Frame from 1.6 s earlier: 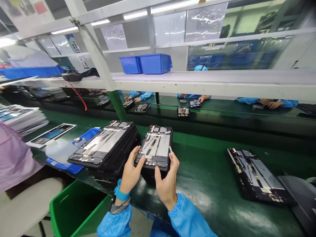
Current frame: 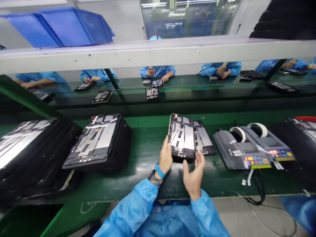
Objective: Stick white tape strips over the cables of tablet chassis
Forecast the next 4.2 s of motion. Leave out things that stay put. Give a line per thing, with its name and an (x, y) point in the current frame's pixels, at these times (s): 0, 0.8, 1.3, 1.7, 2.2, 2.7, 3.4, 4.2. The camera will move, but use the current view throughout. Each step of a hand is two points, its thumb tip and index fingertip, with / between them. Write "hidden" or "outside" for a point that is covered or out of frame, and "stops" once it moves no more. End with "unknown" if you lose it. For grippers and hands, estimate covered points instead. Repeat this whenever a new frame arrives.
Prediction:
open tablet chassis: (182, 136) (155, 167) stops
white tape strip: hidden (167, 139) (163, 145) (163, 143) (166, 143) (162, 150) stops
left hand: (169, 144)/(168, 136) (159, 153)/(162, 148) (160, 152)/(165, 150) (159, 154)/(165, 149) (156, 154)/(164, 150) (153, 153)/(164, 150) stops
right hand: (185, 162)/(199, 152) (168, 151)/(170, 141) (167, 155)/(163, 145) (167, 150)/(164, 143) (165, 145)/(167, 144) (162, 149)/(164, 150) stops

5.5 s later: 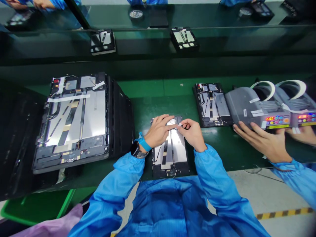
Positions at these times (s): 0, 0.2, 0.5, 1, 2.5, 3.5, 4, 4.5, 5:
left hand: (166, 130)/(178, 126) (166, 130)/(178, 126) (166, 129)/(177, 126) (166, 130)/(178, 126) (166, 130)/(178, 127) (165, 130)/(178, 126) (166, 131)/(178, 126) (169, 136)/(178, 128) (203, 137)/(210, 133)
right hand: (178, 126)/(180, 126) (178, 126)/(180, 126) (177, 127)/(179, 126) (179, 127)/(180, 126) (178, 127)/(180, 126) (180, 124)/(183, 125) (181, 123)/(184, 125) (181, 121)/(184, 125) (302, 133)/(293, 139)

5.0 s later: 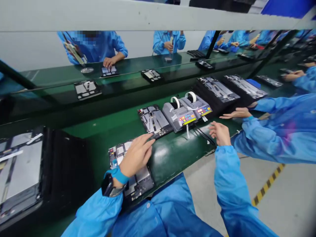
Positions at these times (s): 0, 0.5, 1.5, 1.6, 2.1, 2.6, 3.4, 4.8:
white tape strip: (204, 118) (206, 119) (131, 170) (116, 170) hidden hidden hidden (101, 184)
white tape strip: hidden hidden (206, 120) (203, 120) (203, 120) (204, 119) (172, 164) (117, 172)
left hand: (149, 149)/(155, 143) (161, 159)/(166, 153) (128, 177)/(132, 167) (121, 181)/(125, 171) (203, 122)/(204, 116) (200, 118)/(199, 109) (168, 142)/(167, 137) (113, 173)/(115, 177)
right hand: (210, 120)/(211, 125) (203, 117)/(205, 122) (201, 120)/(204, 124) (201, 121)/(204, 125) (202, 118)/(201, 122) (204, 118)/(201, 123) (174, 165)/(177, 170) (116, 172)/(126, 174)

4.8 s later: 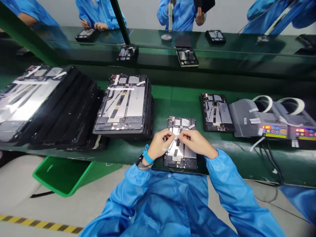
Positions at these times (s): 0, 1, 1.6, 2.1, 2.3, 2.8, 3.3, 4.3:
open tablet chassis: (181, 144) (181, 144) (183, 144) (190, 149) (189, 149) (187, 147) stops
white tape strip: (166, 138) (172, 128) (210, 142) (193, 131) (187, 128) (172, 118) (170, 118) (171, 122)
white tape strip: (178, 137) (188, 136) (225, 151) (189, 116) (173, 115) (176, 112) (175, 110) (172, 113)
left hand: (175, 136)/(174, 139) (177, 130)/(177, 124) (173, 149)/(167, 136) (174, 136)/(173, 133) (174, 135)/(174, 134) (173, 134)/(173, 134) stops
right hand: (178, 137)/(183, 143) (174, 143)/(181, 135) (200, 154)/(217, 147) (187, 140)/(192, 120) (179, 133)/(176, 113) (178, 128)/(174, 111) (175, 128)/(172, 111) (177, 130)/(171, 115)

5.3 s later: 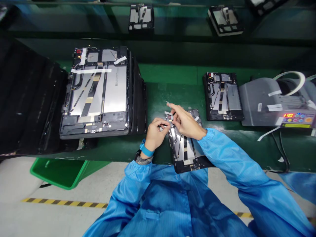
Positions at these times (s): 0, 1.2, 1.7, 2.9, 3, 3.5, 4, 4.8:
left hand: (170, 127)/(170, 125) (169, 125)/(170, 114) (170, 124)/(173, 116) stops
right hand: (174, 121)/(165, 105) (179, 133)/(185, 121) (185, 125)/(184, 118) (187, 123)/(183, 119) stops

